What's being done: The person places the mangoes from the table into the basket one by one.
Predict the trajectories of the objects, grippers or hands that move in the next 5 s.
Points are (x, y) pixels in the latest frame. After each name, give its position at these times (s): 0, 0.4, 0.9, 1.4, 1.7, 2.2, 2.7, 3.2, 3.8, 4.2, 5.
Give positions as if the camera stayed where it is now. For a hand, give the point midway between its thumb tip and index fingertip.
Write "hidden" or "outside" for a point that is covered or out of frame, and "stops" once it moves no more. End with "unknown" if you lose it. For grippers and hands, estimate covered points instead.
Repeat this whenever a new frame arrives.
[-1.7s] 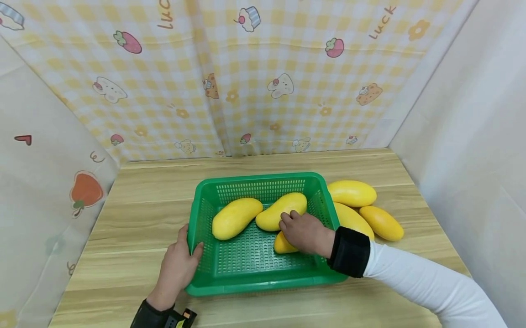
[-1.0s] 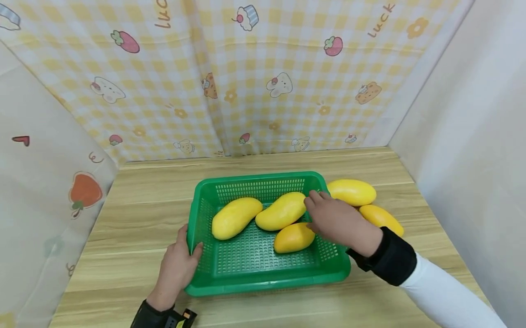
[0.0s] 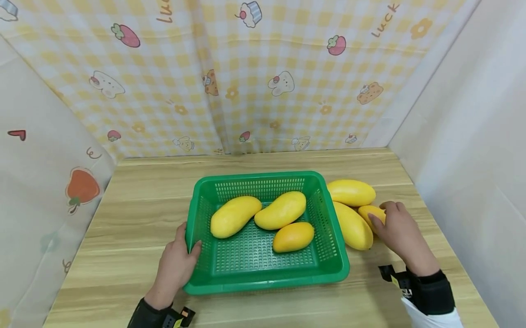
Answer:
small orange-yellow mango: (378, 220) (379, 221) (378, 220) (379, 218) (378, 217) (378, 216) (381, 217) (387, 199) (361, 181) (319, 183) (260, 213)
right hand: (375, 215) (384, 218) (382, 220) (379, 211) (376, 207) (376, 207) (385, 207) (387, 188) (360, 171) (315, 178) (252, 212)

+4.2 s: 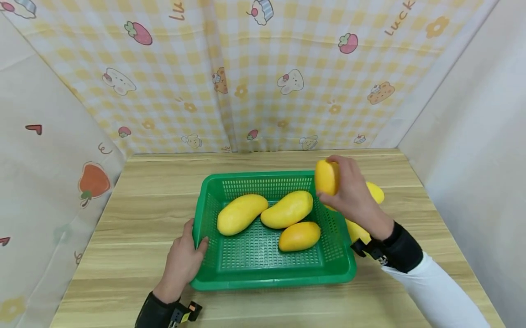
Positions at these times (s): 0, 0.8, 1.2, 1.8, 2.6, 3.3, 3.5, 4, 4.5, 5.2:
small orange-yellow mango: (327, 183) (267, 211) (249, 228) (247, 242) (238, 239) (236, 236) (237, 235) stops
right hand: (323, 177) (259, 210) (240, 229) (240, 250) (231, 246) (225, 236) (227, 236) (258, 215) (289, 226) (354, 215)

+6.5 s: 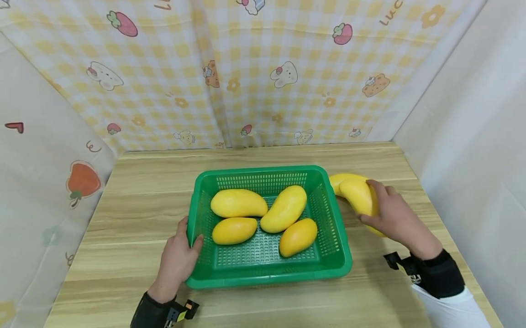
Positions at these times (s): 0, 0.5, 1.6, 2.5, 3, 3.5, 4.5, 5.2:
large plump yellow mango: (363, 204) (341, 199) (299, 243) (300, 252) stops
long yellow mango: (348, 182) (348, 182) (348, 182) (348, 182) (348, 182) (348, 182) (350, 185) (353, 192)
right hand: (362, 200) (337, 201) (291, 245) (290, 252) (289, 253) (292, 251) (345, 184) (358, 186)

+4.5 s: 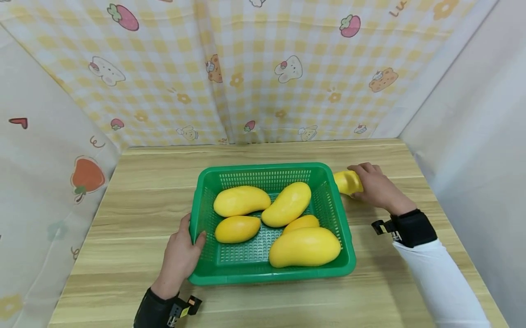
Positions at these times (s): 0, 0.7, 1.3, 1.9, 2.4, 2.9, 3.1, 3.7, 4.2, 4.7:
long yellow mango: (355, 183) (358, 191) (357, 192) (355, 196) (365, 187) (337, 180) (316, 192) (248, 231) (230, 259) (230, 256)
right hand: (350, 182) (363, 184) (360, 190) (351, 192) (368, 187) (340, 179) (316, 190) (249, 225) (230, 252) (227, 254)

